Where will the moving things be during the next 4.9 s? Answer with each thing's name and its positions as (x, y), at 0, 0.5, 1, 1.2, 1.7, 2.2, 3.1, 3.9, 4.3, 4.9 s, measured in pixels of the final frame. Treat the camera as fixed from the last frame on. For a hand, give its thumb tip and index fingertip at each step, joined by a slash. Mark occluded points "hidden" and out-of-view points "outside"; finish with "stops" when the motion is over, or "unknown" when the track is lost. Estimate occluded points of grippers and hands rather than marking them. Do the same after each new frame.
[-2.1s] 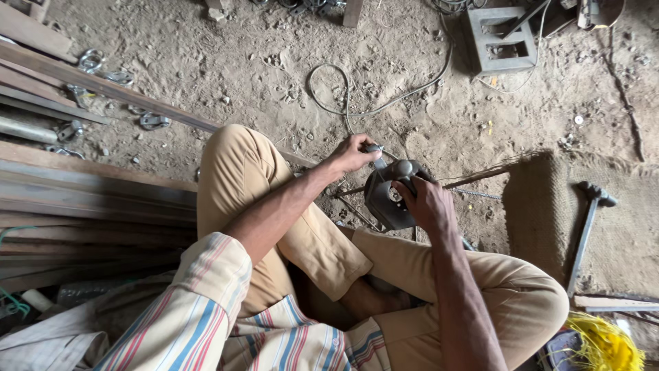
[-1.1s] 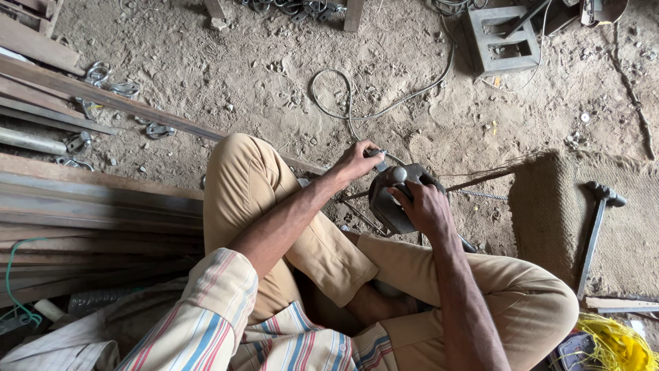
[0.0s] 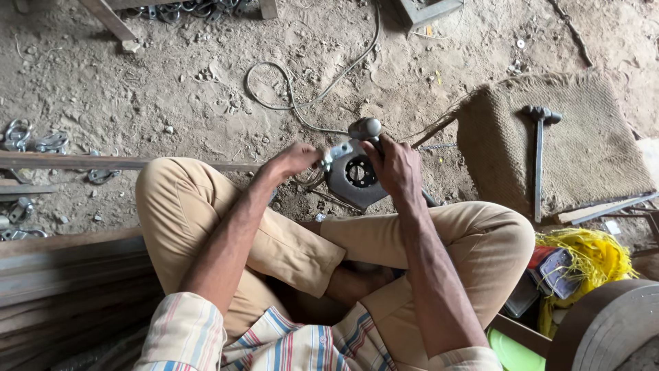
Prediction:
ball-peen hammer with black handle: (378, 144) (366, 153) (384, 159) (386, 160) (375, 155) (374, 153) (389, 138) (381, 157) (420, 167) (431, 155)
metal bracket with ring: (329, 157) (324, 158) (316, 160) (324, 157) (312, 159) (328, 157) (337, 164) (316, 129) (312, 109) (330, 148)
left hand: (327, 154)/(311, 166) (319, 155)/(317, 163) (319, 157)/(317, 162) (316, 158)/(320, 161) (311, 157)/(317, 159) (325, 160)/(322, 158) (332, 159)/(329, 162) (302, 127)/(309, 140) (301, 112)/(311, 114) (322, 151)/(334, 147)
right hand: (365, 144)/(377, 148) (346, 156)/(364, 161) (354, 153)/(371, 157) (351, 156)/(369, 160) (351, 152)/(366, 154) (356, 152)/(373, 156) (378, 144)/(380, 139) (367, 160)/(377, 146) (376, 174)/(374, 152) (345, 150)/(347, 153)

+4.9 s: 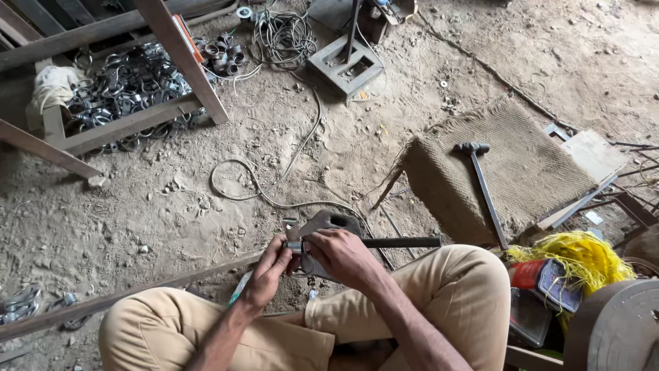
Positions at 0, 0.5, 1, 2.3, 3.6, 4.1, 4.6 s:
metal bracket with ring: (295, 245) (301, 240) (295, 235) (286, 217) (319, 231) (323, 234) (324, 235)
left hand: (288, 249)/(300, 240) (293, 246)/(301, 235) (290, 242)/(297, 242) (284, 225)/(284, 213) (325, 244)/(323, 225) (322, 249)/(324, 237) (324, 249)/(323, 232)
right hand: (308, 246)/(312, 246) (314, 250)/(317, 250) (312, 248)/(309, 238) (314, 224)/(312, 223) (337, 235)/(331, 228) (330, 246)/(328, 239) (329, 242)/(332, 245)

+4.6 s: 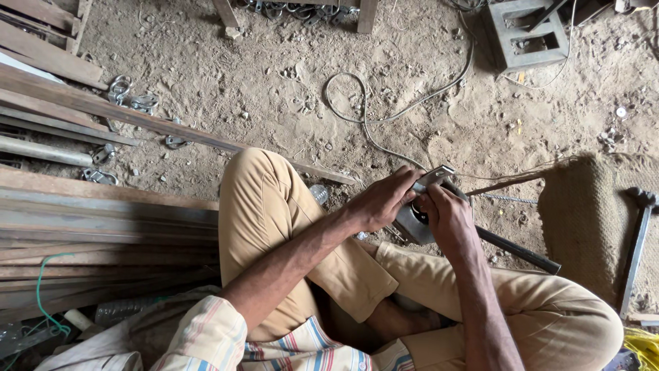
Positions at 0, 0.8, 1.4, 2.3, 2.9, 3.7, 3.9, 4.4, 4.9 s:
metal bracket with ring: (422, 184) (419, 176) (415, 179) (417, 180) (411, 174) (413, 175) (413, 175) (422, 182) (428, 186)
left hand: (414, 198)/(422, 182) (413, 185)/(415, 175) (410, 189)/(421, 171) (413, 189)/(424, 168) (407, 180)/(403, 154) (409, 182)/(416, 170) (410, 181)/(420, 165) (411, 189)/(427, 178) (411, 193)/(429, 180)
right hand: (424, 194)/(425, 198) (426, 192)/(424, 186) (424, 190)/(426, 182) (428, 199)/(432, 193) (422, 188)/(425, 183) (424, 185)/(425, 183) (424, 184)/(425, 182) (428, 188)/(426, 192) (431, 191)/(430, 168)

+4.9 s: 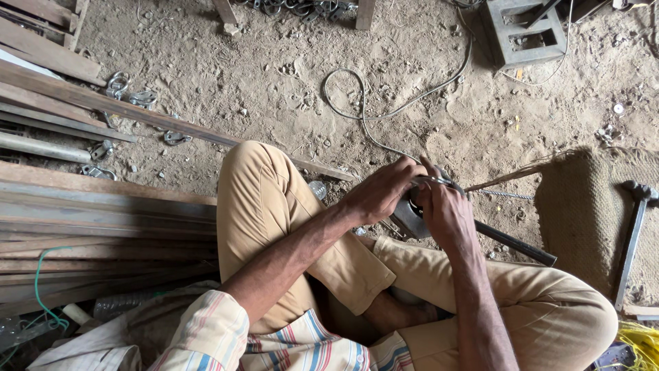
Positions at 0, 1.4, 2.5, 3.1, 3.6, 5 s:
metal bracket with ring: (424, 180) (387, 136) (405, 174) (412, 183) (373, 158) (377, 158)
left hand: (408, 188)/(425, 175) (372, 133)/(385, 137) (397, 153)/(403, 169) (399, 164)/(403, 180) (363, 149)/(371, 163) (368, 150)/(374, 164)
right hand: (427, 186)/(426, 163) (342, 229)/(362, 168) (475, 196)/(482, 165) (435, 197)/(453, 167) (403, 210)/(421, 182) (403, 214)/(416, 183)

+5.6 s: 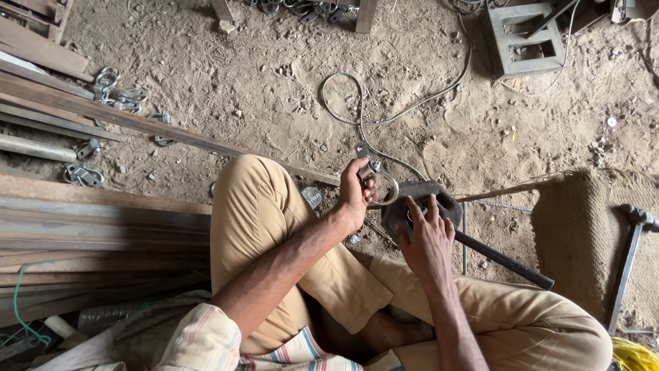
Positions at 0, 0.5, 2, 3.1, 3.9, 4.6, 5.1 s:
metal bracket with ring: (372, 170) (371, 170) (372, 172) (377, 184) (377, 183) (378, 184) (382, 184)
left hand: (362, 161)/(368, 173) (361, 160)/(365, 173) (362, 162)/(365, 174) (367, 177)/(374, 186) (367, 175)/(374, 185) stops

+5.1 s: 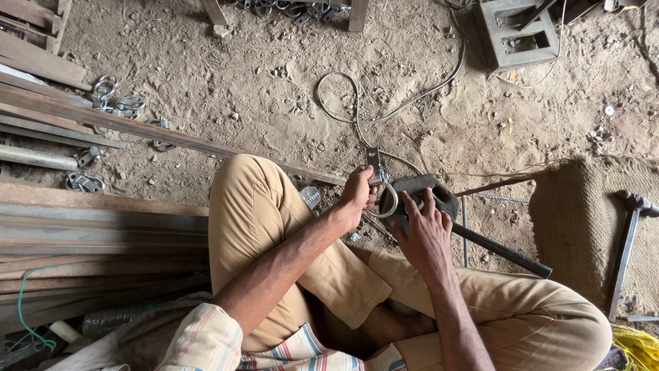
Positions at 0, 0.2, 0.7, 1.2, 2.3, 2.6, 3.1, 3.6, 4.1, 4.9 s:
metal bracket with ring: (378, 179) (378, 179) (378, 178) (377, 179) (378, 178) (379, 179) (418, 203) (421, 197) (426, 199) (421, 193)
left hand: (367, 169)/(373, 181) (369, 167)/(375, 183) (371, 165)/(376, 186) (372, 164)/(374, 186) (372, 163)/(375, 187) (373, 165)/(375, 186) (419, 220)/(425, 203) (414, 207)/(419, 190) (379, 190)/(391, 179) (397, 176)/(384, 201)
right hand: (394, 224)/(408, 190) (395, 224)/(408, 190) (396, 222)/(408, 190) (397, 222)/(408, 190) (396, 222)/(408, 189) (397, 221)/(408, 189) (445, 191)/(444, 174) (449, 192)/(450, 184) (458, 194)/(461, 187) (449, 197)/(451, 190)

